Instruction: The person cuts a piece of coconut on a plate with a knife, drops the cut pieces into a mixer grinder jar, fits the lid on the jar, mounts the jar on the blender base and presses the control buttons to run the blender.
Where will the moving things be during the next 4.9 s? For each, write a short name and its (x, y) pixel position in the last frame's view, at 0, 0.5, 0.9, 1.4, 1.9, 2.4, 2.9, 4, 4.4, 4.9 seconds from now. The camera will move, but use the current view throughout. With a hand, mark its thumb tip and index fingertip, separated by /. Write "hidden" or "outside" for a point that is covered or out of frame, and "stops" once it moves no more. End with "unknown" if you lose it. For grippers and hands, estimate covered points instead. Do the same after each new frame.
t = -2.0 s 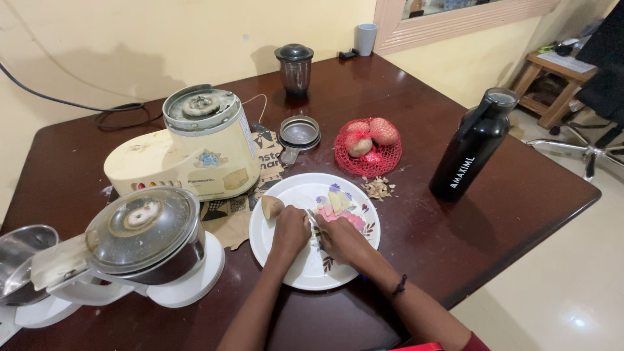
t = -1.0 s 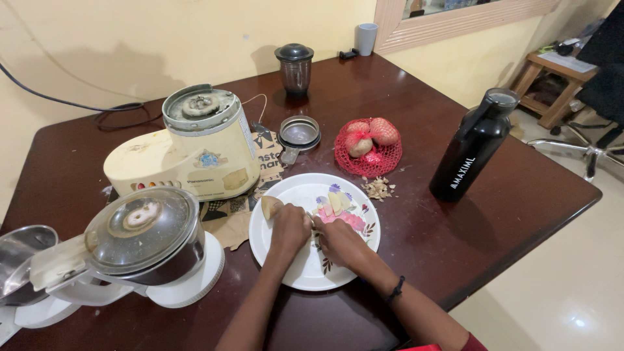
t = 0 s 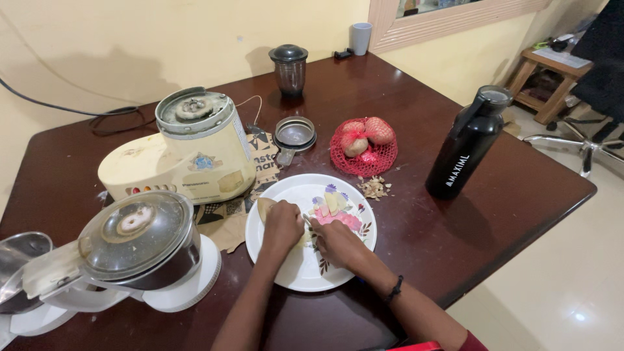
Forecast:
blue-handled knife: (310, 224) (317, 213) (316, 220) (312, 221) (300, 237) (317, 216) hidden (315, 260) stops
chopped pale coconut pieces: (303, 239) (303, 239) (303, 239) (303, 239) (303, 239) (303, 239) (303, 239) (282, 244) (276, 244) (276, 244)
left hand: (297, 217)/(295, 219) (283, 219)/(290, 218) (284, 219)/(290, 217) (282, 226)/(285, 224) (273, 230)/(273, 228) (270, 236)/(268, 235) (272, 238)/(280, 222) (270, 209)/(267, 214) (275, 223)/(272, 224) (255, 214)/(254, 198)
right hand: (320, 239)/(311, 221) (328, 223)/(322, 208) (330, 227)/(320, 211) (327, 224)/(315, 208) (322, 242)/(309, 224) (335, 224)/(333, 215) (318, 227)/(305, 213) (286, 266)/(277, 234) (307, 217)/(295, 210) (304, 216)/(291, 205)

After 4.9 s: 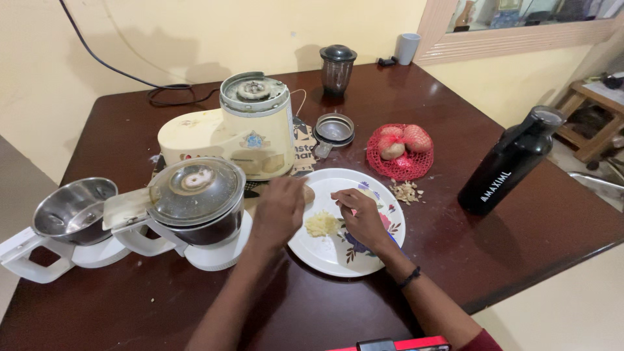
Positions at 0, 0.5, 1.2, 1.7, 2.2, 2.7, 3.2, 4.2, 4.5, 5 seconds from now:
clear domed mixer jar lid: (196, 188) (203, 191) (201, 190) (222, 188) (225, 187) (308, 151) (326, 196) (264, 288) (277, 278) (276, 271)
large steel mixer jar with white handle: (206, 225) (206, 225) (209, 226) (235, 222) (237, 222) (223, 206) stops
left hand: (303, 194)/(304, 181) (246, 205)/(212, 169) (240, 215)/(205, 168) (265, 188)/(215, 164) (268, 182)/(218, 160) (342, 196)/(299, 119) (286, 178)/(329, 177) (246, 250)/(256, 262) (260, 246)/(258, 260) (259, 240)/(248, 255)
right hand: (342, 206)/(331, 194) (318, 206)/(315, 192) (302, 217)/(299, 199) (300, 220)/(297, 201) (302, 220)/(299, 202) (328, 205)/(327, 208) (365, 180)/(345, 177) (332, 211)/(321, 204) (319, 224)/(319, 210) (313, 243)/(312, 215)

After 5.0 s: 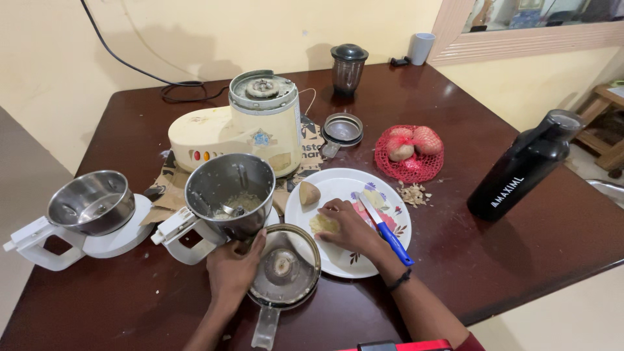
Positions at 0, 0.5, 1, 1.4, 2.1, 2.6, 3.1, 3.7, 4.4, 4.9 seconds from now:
clear domed mixer jar lid: (281, 264) (295, 249) (306, 241) (305, 250) (305, 253) (306, 252) (226, 313) (185, 311) (152, 286) (148, 286)
chopped pale coconut pieces: (325, 224) (331, 216) (336, 212) (332, 211) (332, 213) (332, 211) (328, 212) (326, 212) (327, 212) (331, 214)
left hand: (265, 234)/(254, 248) (263, 235)/(259, 252) (268, 239)/(265, 250) (271, 247)/(268, 253) (278, 240)/(271, 243) (277, 254)/(274, 261) (214, 283)/(215, 271) (166, 284)/(167, 281) (121, 272)/(108, 270) (301, 233)/(304, 223)
right hand: (319, 239)/(319, 211) (328, 227)/(328, 204) (333, 223)/(333, 197) (333, 222)/(330, 202) (342, 211)/(337, 200) (333, 217)/(335, 201) (332, 216)/(335, 200) (333, 214)/(334, 201) (335, 214)/(333, 201) (329, 225)/(331, 205)

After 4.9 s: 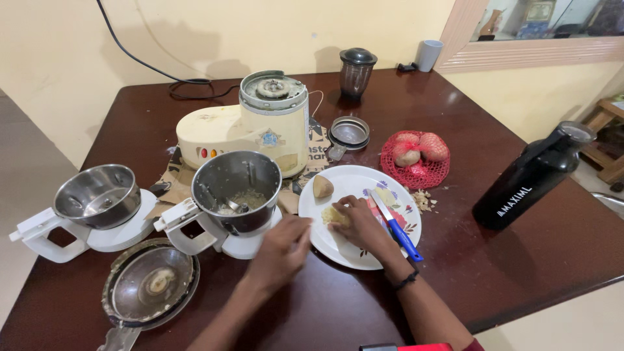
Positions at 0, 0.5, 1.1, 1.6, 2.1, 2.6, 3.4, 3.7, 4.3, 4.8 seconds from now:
chopped pale coconut pieces: (335, 216) (336, 216) (342, 216) (333, 177) (252, 179) (240, 202) (334, 215) (326, 214) (335, 221) (328, 222)
left hand: (306, 235)/(310, 224) (329, 230)/(328, 215) (327, 232)/(329, 213) (326, 234)/(332, 214) (325, 236)/(332, 218) (327, 233)/(333, 221) (315, 230)/(319, 206) (314, 232)/(312, 201) (316, 229)/(325, 206) (312, 229)/(316, 198)
right hand: (332, 227)/(335, 207) (338, 224)/(332, 209) (346, 209)/(344, 203) (336, 171)/(329, 167) (263, 178)/(242, 168) (245, 191)/(233, 186) (343, 200)/(337, 198) (327, 215)/(322, 210) (343, 212)/(337, 208) (331, 220)/(326, 213)

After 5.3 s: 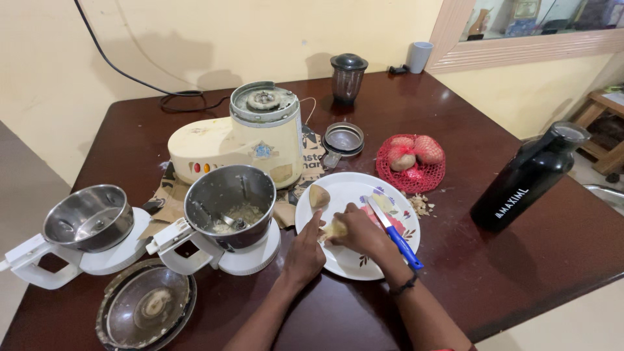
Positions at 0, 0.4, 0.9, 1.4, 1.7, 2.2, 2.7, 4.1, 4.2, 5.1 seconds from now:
chopped pale coconut pieces: (334, 229) (325, 231) (341, 215) (276, 173) (234, 207) (235, 224) (235, 224) (327, 234) (328, 234) (332, 237)
left hand: (313, 242)/(319, 210) (308, 238)/(316, 211) (307, 237)/(315, 213) (309, 239)/(317, 217) (311, 241)/(319, 218) (315, 240)/(320, 231) (308, 236)/(315, 221) (301, 236)/(311, 216) (299, 236)/(309, 215) (306, 239)/(313, 218)
right hand: (332, 242)/(334, 216) (332, 230)/(336, 226) (341, 214)/(337, 212) (281, 177)/(275, 168) (232, 206)/(228, 196) (227, 205)/(222, 199) (336, 186)/(326, 179) (328, 224)/(326, 217) (313, 235)/(312, 224) (339, 225)/(340, 216)

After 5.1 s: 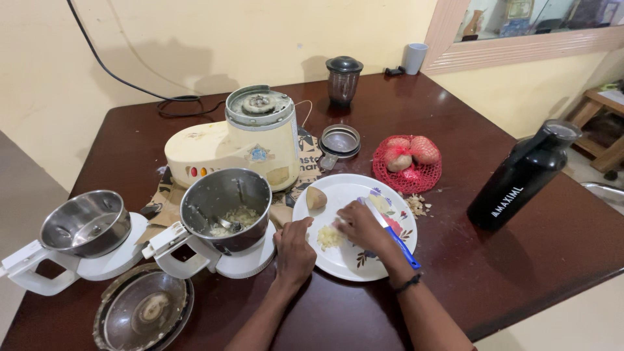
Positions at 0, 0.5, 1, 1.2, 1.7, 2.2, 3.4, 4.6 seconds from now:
chopped pale coconut pieces: (330, 237) (333, 236) (319, 234) (322, 235) (325, 198) (226, 223) (325, 236) (237, 222)
left hand: (303, 239)/(310, 219) (299, 237)/(308, 217) (305, 240)/(316, 219) (305, 242)/(316, 218) (308, 240)/(315, 221) (319, 238)/(319, 226) (299, 237)/(305, 210) (302, 237)/(309, 217)
right hand: (336, 226)/(337, 216) (342, 244)/(344, 225) (327, 240)/(321, 233) (328, 238)/(324, 231) (324, 199)/(322, 201) (222, 205)/(216, 193) (333, 224)/(326, 221) (324, 245)/(318, 237)

